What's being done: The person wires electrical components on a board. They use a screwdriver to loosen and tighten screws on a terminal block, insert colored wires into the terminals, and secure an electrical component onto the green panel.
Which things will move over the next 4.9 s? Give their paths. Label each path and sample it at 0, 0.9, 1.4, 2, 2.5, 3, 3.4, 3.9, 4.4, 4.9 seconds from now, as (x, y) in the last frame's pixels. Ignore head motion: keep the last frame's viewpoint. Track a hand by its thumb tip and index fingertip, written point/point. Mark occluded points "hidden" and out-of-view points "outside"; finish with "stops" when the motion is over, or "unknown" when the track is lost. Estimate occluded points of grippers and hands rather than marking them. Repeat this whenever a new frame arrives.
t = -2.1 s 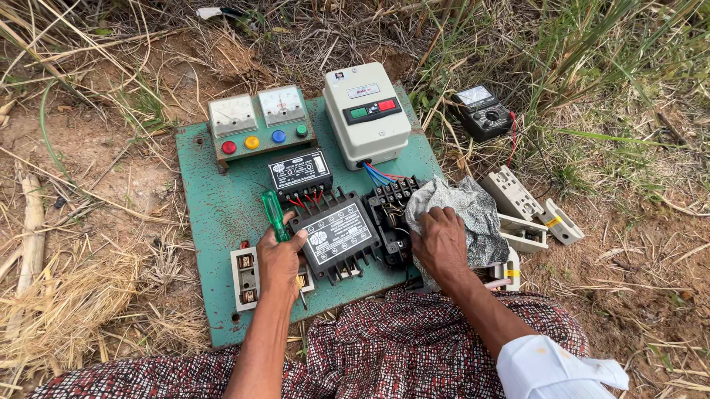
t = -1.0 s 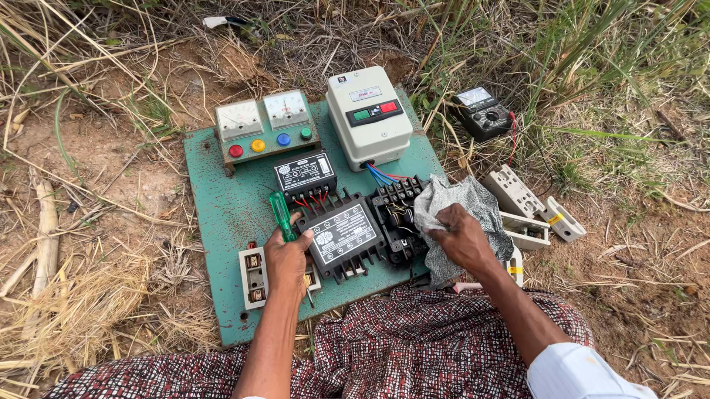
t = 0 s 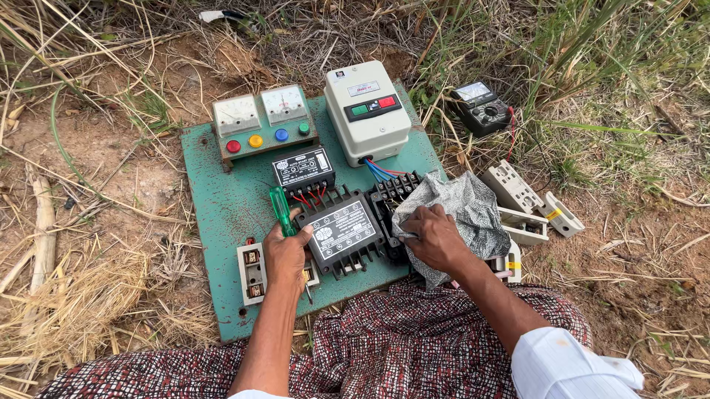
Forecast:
green-handled screwdriver: (284, 219) (282, 218) (282, 221) (283, 221) (284, 218) (282, 221) (282, 220) (282, 221) (280, 218) (295, 229)
grey patterned cloth: (458, 219) (449, 225) (456, 224) (475, 232) (470, 228) (474, 235) (476, 235) (475, 237) (555, 246) (562, 263)
black finned cover with white label: (342, 232) (340, 231) (339, 232) (340, 232) (341, 231) (339, 234) (340, 233) (341, 233) (344, 226) (361, 248)
left hand: (311, 229)/(300, 209) (310, 230)/(299, 210) (308, 233)/(297, 213) (311, 229)/(299, 208) (312, 231)/(301, 211) (310, 230)/(299, 211) (310, 233)/(299, 212) (312, 230)/(299, 207) (313, 228)/(301, 206) (326, 242)/(316, 221)
right hand: (404, 244)/(407, 232) (429, 224)/(424, 216) (415, 234)/(414, 220) (424, 236)/(430, 218) (446, 260)/(455, 262) (448, 254)/(442, 252) (441, 249)/(424, 229) (476, 251)/(454, 247) (621, 240)/(635, 235) (402, 264)/(405, 245)

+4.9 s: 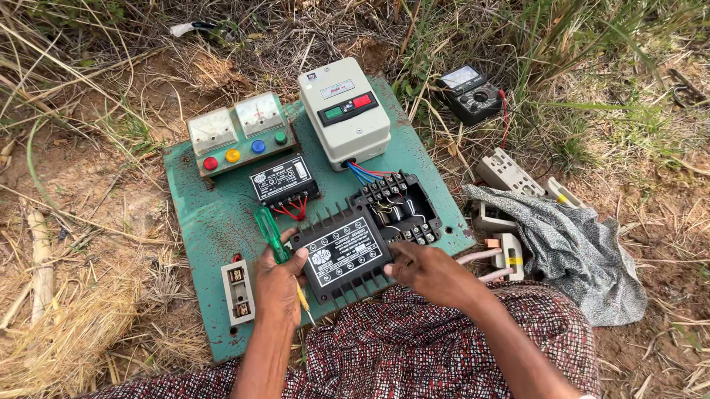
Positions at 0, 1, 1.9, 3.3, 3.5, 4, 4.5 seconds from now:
green-handled screwdriver: (274, 241) (325, 227) (346, 192) (345, 194) (348, 193) (444, 169) (468, 172)
black finned cover with white label: (343, 254) (385, 247) (391, 215) (390, 215) (392, 216) (392, 216) (389, 210)
left hand: (307, 251)/(296, 229) (346, 238)/(330, 223) (358, 206)/(345, 202) (363, 214)/(351, 208) (362, 213)/(348, 199) (435, 197)/(433, 177) (441, 209)/(442, 202)
right hand: (383, 268)/(389, 246) (424, 254)/(423, 242) (430, 222)/(433, 215) (431, 224)/(436, 219) (431, 223)/(436, 219) (437, 172)/(448, 121) (460, 174)/(464, 129)

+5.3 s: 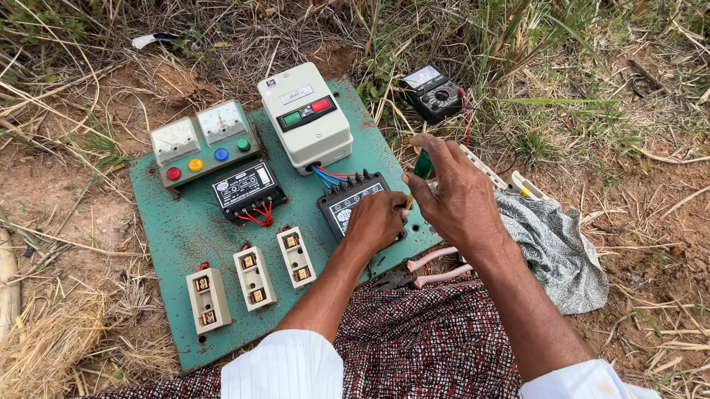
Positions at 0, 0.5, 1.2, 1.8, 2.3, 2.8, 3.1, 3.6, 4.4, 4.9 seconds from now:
green-handled screwdriver: (419, 174) (418, 179) (419, 180) (418, 182) (426, 184) (431, 189) (427, 186) (425, 189) (382, 211) (366, 225)
left hand: (406, 212)/(409, 208) (404, 213)/(410, 203) (403, 212)/(411, 205) (405, 213)/(410, 208) (359, 229)/(361, 197) (351, 260)/(341, 201) stops
right hand: (409, 181)/(417, 144) (412, 186)/(403, 147) (413, 190)/(405, 149) (410, 189)/(403, 150) (417, 186)/(420, 159) (422, 182)/(433, 165) (422, 179)/(426, 166) (416, 194)/(414, 159) (378, 205)/(382, 185) (360, 230)/(361, 208)

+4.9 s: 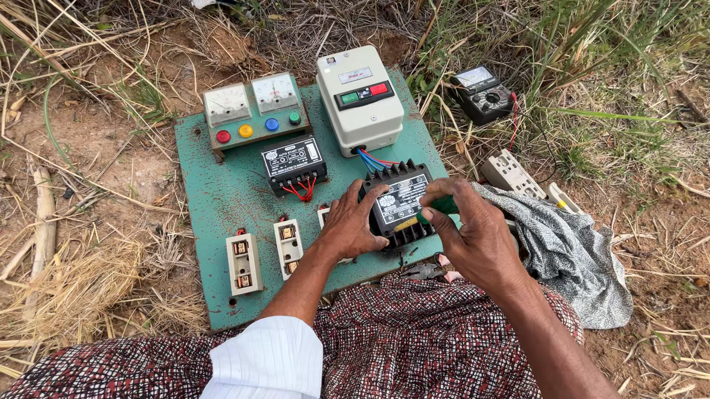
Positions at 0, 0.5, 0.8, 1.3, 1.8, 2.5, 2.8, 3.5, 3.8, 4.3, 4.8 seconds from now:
green-handled screwdriver: (430, 212) (420, 224) (409, 210) (416, 211) (411, 210) (424, 170) (405, 151) (389, 141) (394, 141) (378, 143) (388, 144)
left hand: (384, 252)/(382, 188) (383, 252)/(382, 188) (382, 252)/(381, 189) (387, 256)/(361, 178) (386, 255)/(359, 179) (386, 249)/(358, 177) (385, 245)/(365, 176) (384, 237)/(366, 181) (384, 237)/(365, 179) (385, 237)/(357, 180) (385, 239)/(359, 182)
right hand: (423, 216)/(427, 195) (420, 234)/(414, 209) (402, 214)/(406, 183) (409, 209)/(419, 189) (408, 222)/(399, 190) (423, 175)/(428, 148) (408, 145)/(414, 122) (386, 138)/(391, 115) (393, 134)/(400, 113) (375, 133)/(377, 111) (389, 139)/(399, 123)

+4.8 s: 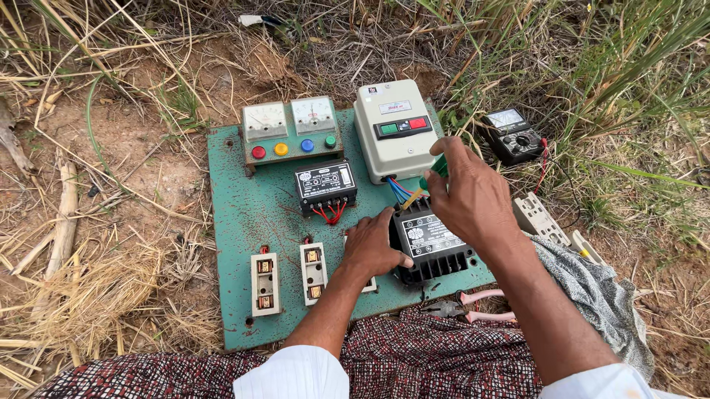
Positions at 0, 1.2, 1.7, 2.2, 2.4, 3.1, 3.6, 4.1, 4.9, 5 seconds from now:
green-handled screwdriver: (430, 177) (433, 176) (428, 176) (432, 176) (429, 179) (531, 185) (521, 182) (506, 170) (503, 173) (501, 177)
left hand: (409, 269)/(385, 207) (407, 268)/(384, 208) (405, 243)/(389, 207) (405, 247)/(387, 209) (405, 247)/(388, 210) (439, 243)/(436, 196) (447, 249)/(449, 200) (450, 247)/(449, 199) (447, 244)/(438, 199) (449, 242)/(434, 197)
right hand: (433, 173)/(444, 158) (431, 172)/(441, 154) (423, 186)/(415, 152) (422, 175)/(435, 151) (420, 185)/(420, 157) (539, 178)/(559, 160) (526, 172)/(541, 158) (504, 163)/(511, 142) (501, 165)/(509, 151) (505, 170)/(502, 150)

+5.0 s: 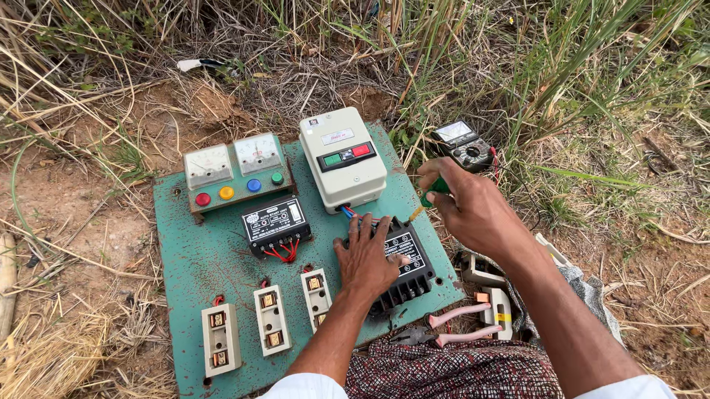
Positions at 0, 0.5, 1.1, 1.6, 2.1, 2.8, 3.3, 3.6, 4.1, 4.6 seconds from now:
green-handled screwdriver: (433, 194) (432, 188) (433, 183) (438, 188) (430, 194) (435, 185) (440, 184) (439, 182) stops
left hand: (406, 259)/(387, 215) (404, 264)/(400, 213) (403, 264)/(399, 215) (404, 262)/(399, 216) (406, 264)/(401, 215) (406, 262)/(401, 215) (407, 263)/(400, 207) (468, 190)/(450, 161) (462, 180)/(459, 176) (440, 196)/(434, 190)
right hand: (434, 187)/(430, 167) (427, 186)/(430, 168) (429, 179)/(430, 157) (429, 186)/(433, 167) (428, 191)/(425, 167) (426, 192)/(425, 160) (430, 180)/(436, 156) (431, 167)/(431, 152) (431, 160)/(427, 152) (426, 170)/(435, 158)

